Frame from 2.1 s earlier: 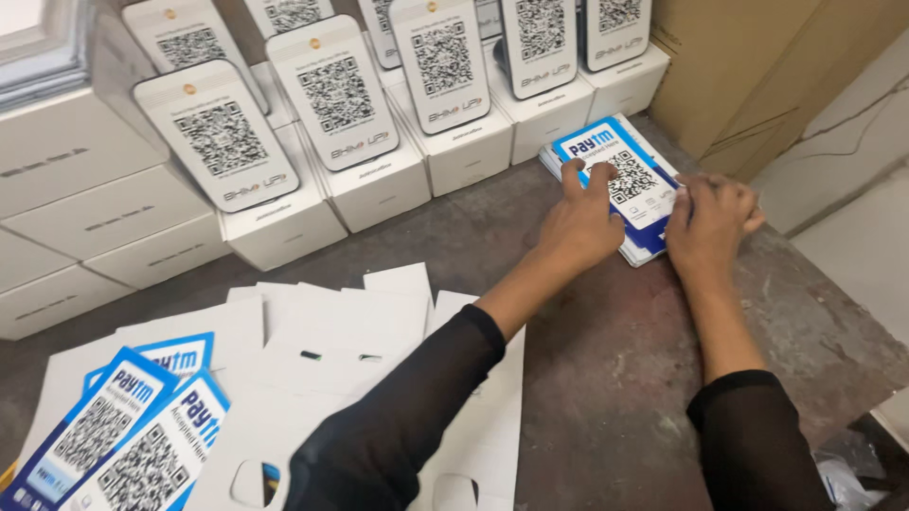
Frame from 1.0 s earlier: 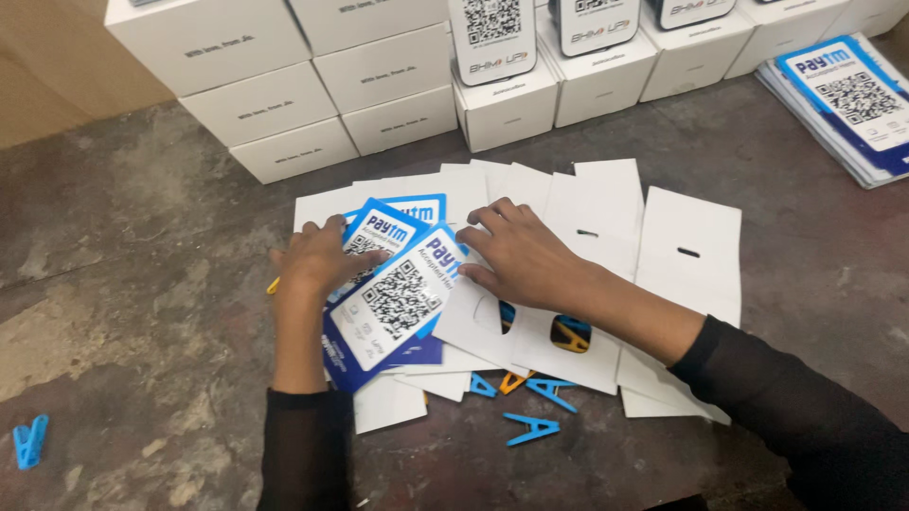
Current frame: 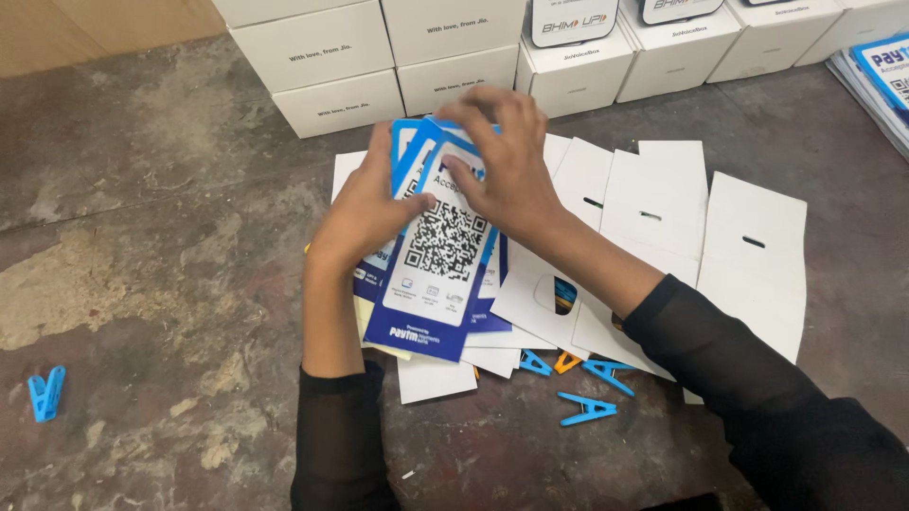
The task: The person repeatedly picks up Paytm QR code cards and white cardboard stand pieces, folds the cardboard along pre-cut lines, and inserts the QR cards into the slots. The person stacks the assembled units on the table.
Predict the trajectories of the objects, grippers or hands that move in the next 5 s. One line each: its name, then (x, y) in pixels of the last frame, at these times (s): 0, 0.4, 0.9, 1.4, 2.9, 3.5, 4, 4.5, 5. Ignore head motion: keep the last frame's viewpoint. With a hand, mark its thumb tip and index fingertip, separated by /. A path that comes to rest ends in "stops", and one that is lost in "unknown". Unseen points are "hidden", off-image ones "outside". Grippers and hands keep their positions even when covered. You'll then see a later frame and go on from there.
bunch of blue Paytm QR cards: (440, 241) (452, 150) (595, 163) (611, 154) outside outside outside outside outside
white slotted cardboard stand pieces: (750, 281) (750, 281) (750, 281) (750, 281) (750, 281) (750, 281) (750, 281) (750, 281) (878, 311)
left hand: (429, 200)/(398, 127) (429, 118)/(373, 72) (569, 176)/(544, 129) (578, 178)/(561, 165) outside outside outside outside (856, 256)/(856, 212)
right hand: (454, 166)/(449, 121) (491, 173)/(483, 133) (604, 181)/(642, 113) (601, 200)/(630, 154) outside outside outside outside outside

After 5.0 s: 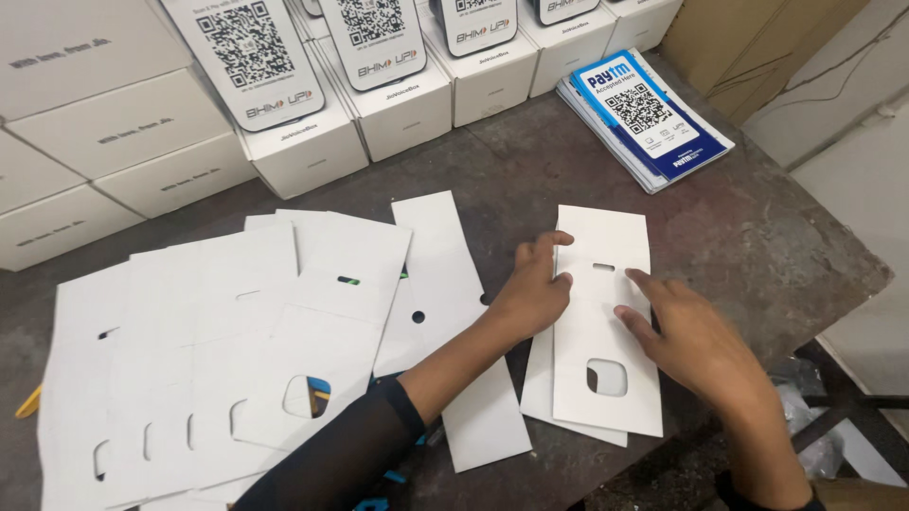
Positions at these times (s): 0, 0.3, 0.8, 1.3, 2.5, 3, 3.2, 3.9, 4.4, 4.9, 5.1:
white slotted cardboard stand pieces: (605, 318) (591, 304) (354, 206) (225, 309) (273, 295) (282, 311) (306, 300) (291, 290) (311, 278) (332, 303) (334, 307)
left hand: (571, 276)/(569, 232) (565, 276)/(523, 239) (267, 249)/(265, 195) (46, 348)/(168, 285) (118, 335)/(158, 298) (192, 335)/(128, 291) (222, 349)/(97, 310) (207, 367)/(197, 333) (148, 350)/(121, 315) (182, 339)/(190, 292) (237, 343)/(210, 309)
right hand: (622, 307)/(634, 266) (591, 321)/(609, 288) (369, 394)/(361, 344) (281, 444)/(245, 401) (326, 346)/(346, 275) (316, 349)/(308, 316) (303, 354)/(305, 324) (272, 327)/(250, 242) (347, 267)/(347, 238) (351, 316)/(302, 263) (326, 360)/(295, 255)

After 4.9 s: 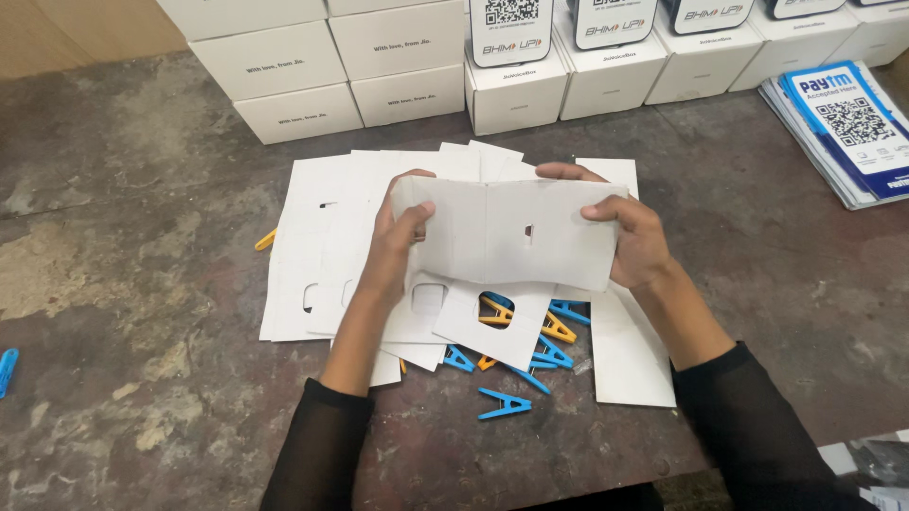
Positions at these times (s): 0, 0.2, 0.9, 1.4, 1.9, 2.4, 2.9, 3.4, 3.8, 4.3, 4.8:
white slotted cardboard stand pieces: (504, 233) (509, 236) (518, 246) (537, 260) (544, 269) (620, 188) (767, 165) (783, 156) (788, 153) (792, 151) (792, 146)
left hand: (432, 207)/(432, 177) (482, 218)/(450, 192) (536, 265)/(482, 215) (554, 301)/(520, 243) (562, 306)/(529, 255) (581, 126)/(565, 122) (715, 120)/(678, 104) (754, 129)/(714, 126) (766, 128)/(734, 108) (775, 141)/(735, 114) (769, 150)/(740, 114)
right hand: (587, 219)/(540, 170) (557, 250)/(539, 161) (527, 251)/(549, 208) (535, 265)/(542, 229) (543, 268)/(543, 238) (681, 195)/(682, 166) (820, 207)/(857, 187) (835, 201)/(891, 185) (828, 211)/(869, 187) (844, 208)/(867, 185) (861, 201)/(898, 182)

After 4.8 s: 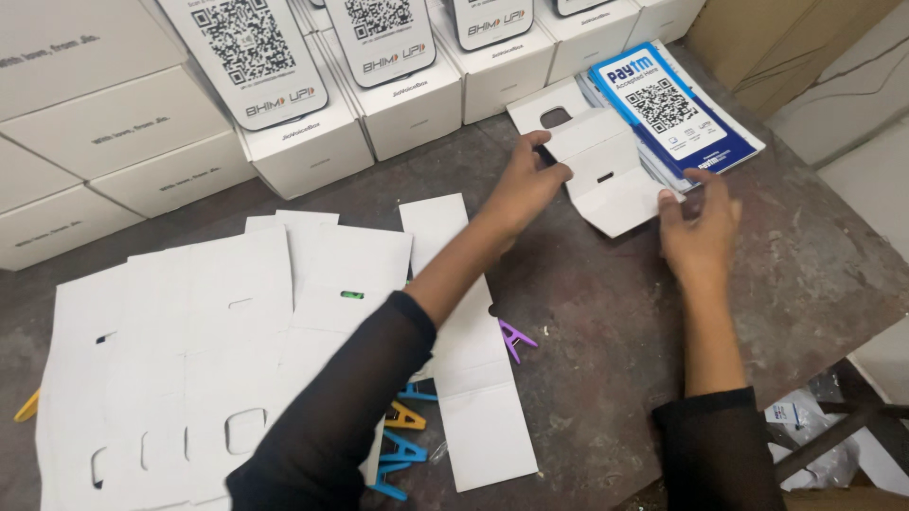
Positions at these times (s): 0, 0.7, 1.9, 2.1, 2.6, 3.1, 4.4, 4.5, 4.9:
white slotted cardboard stand pieces: (594, 156) (553, 187) stops
white slotted cardboard stand pieces: (338, 329) (338, 329) (243, 367) (235, 368) (299, 342) (337, 297) (366, 378) (369, 381) (387, 324)
left hand: (567, 171)/(539, 131) (180, 354)/(155, 323) (175, 417)/(155, 376) (165, 430)/(107, 373) (122, 475)/(85, 377) (133, 398)/(158, 312) (313, 417)/(318, 363) (308, 429)/(311, 364) (279, 343)/(264, 298)
right hand: (668, 198)/(693, 173) (397, 332)/(393, 306) (226, 451)/(184, 400) (222, 459)/(179, 410) (331, 330)/(319, 268) (416, 278)/(412, 257) (288, 435)/(329, 344) (292, 441)/(330, 351) (371, 315)/(365, 291)

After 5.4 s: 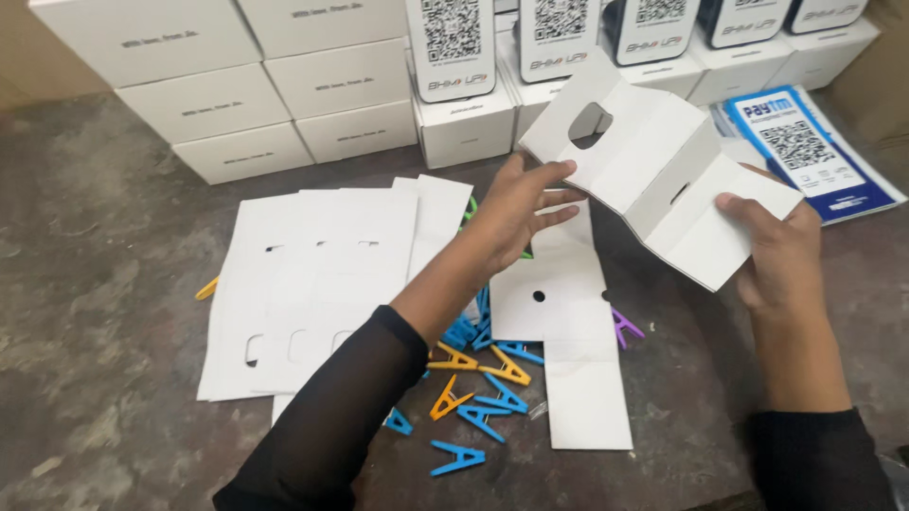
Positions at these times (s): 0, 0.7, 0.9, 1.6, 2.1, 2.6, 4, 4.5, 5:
white slotted cardboard stand pieces: (656, 170) (752, 155) (737, 172) (734, 171) (743, 169) (736, 178) (725, 183) stops
white slotted cardboard stand pieces: (358, 287) (358, 287) (358, 287) (358, 287) (358, 287) (358, 287) (331, 283) (389, 263) (393, 268)
left hand: (567, 169)/(553, 150) (681, 139)/(650, 96) (678, 145)/(651, 103) (714, 170)/(658, 162) (725, 171)/(666, 138) (704, 183)/(662, 118) (314, 256)/(305, 222) (349, 274)/(383, 222) (363, 269)/(359, 232)
right hand: (725, 200)/(733, 166) (821, 210)/(828, 201) (813, 207)/(819, 205) (716, 250)/(751, 212) (718, 248)/(742, 218) (712, 242)/(758, 199) (369, 332)/(345, 297) (462, 238)/(460, 219) (460, 256)/(460, 244)

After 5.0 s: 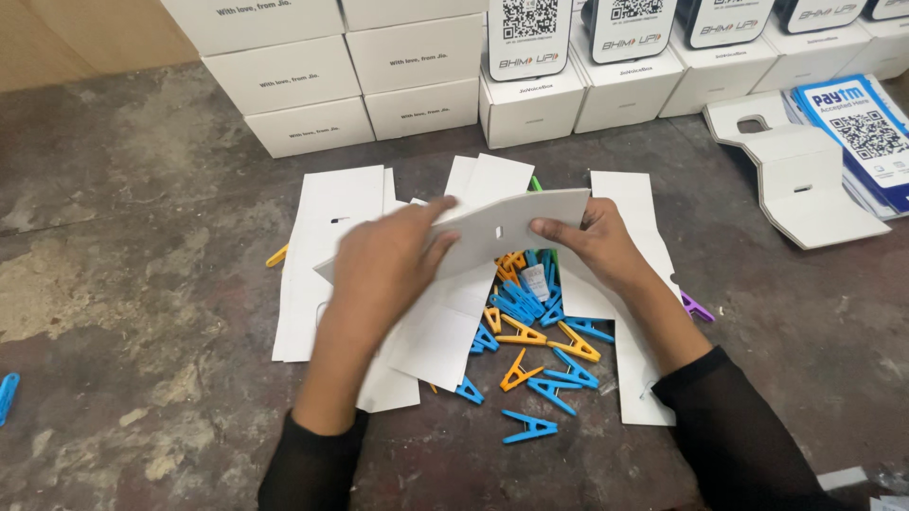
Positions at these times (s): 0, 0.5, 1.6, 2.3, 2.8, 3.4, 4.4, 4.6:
white slotted cardboard stand pieces: (469, 238) (485, 209) (515, 255) (539, 244) (703, 159) (812, 158) (808, 167) (809, 169)
left hand: (453, 236)/(449, 198) (412, 221)/(414, 192) (542, 253)/(524, 257) (521, 208)/(510, 208) (639, 134)/(618, 117) (765, 139)/(758, 121) (803, 164)/(811, 129) (796, 166)/(808, 134)
right hand: (537, 228)/(532, 218) (564, 202)/(556, 192) (523, 281)/(512, 236) (592, 229)/(561, 195) (773, 197)/(792, 154) (863, 196)/outside (855, 213)/(891, 198) (859, 212)/(895, 198)

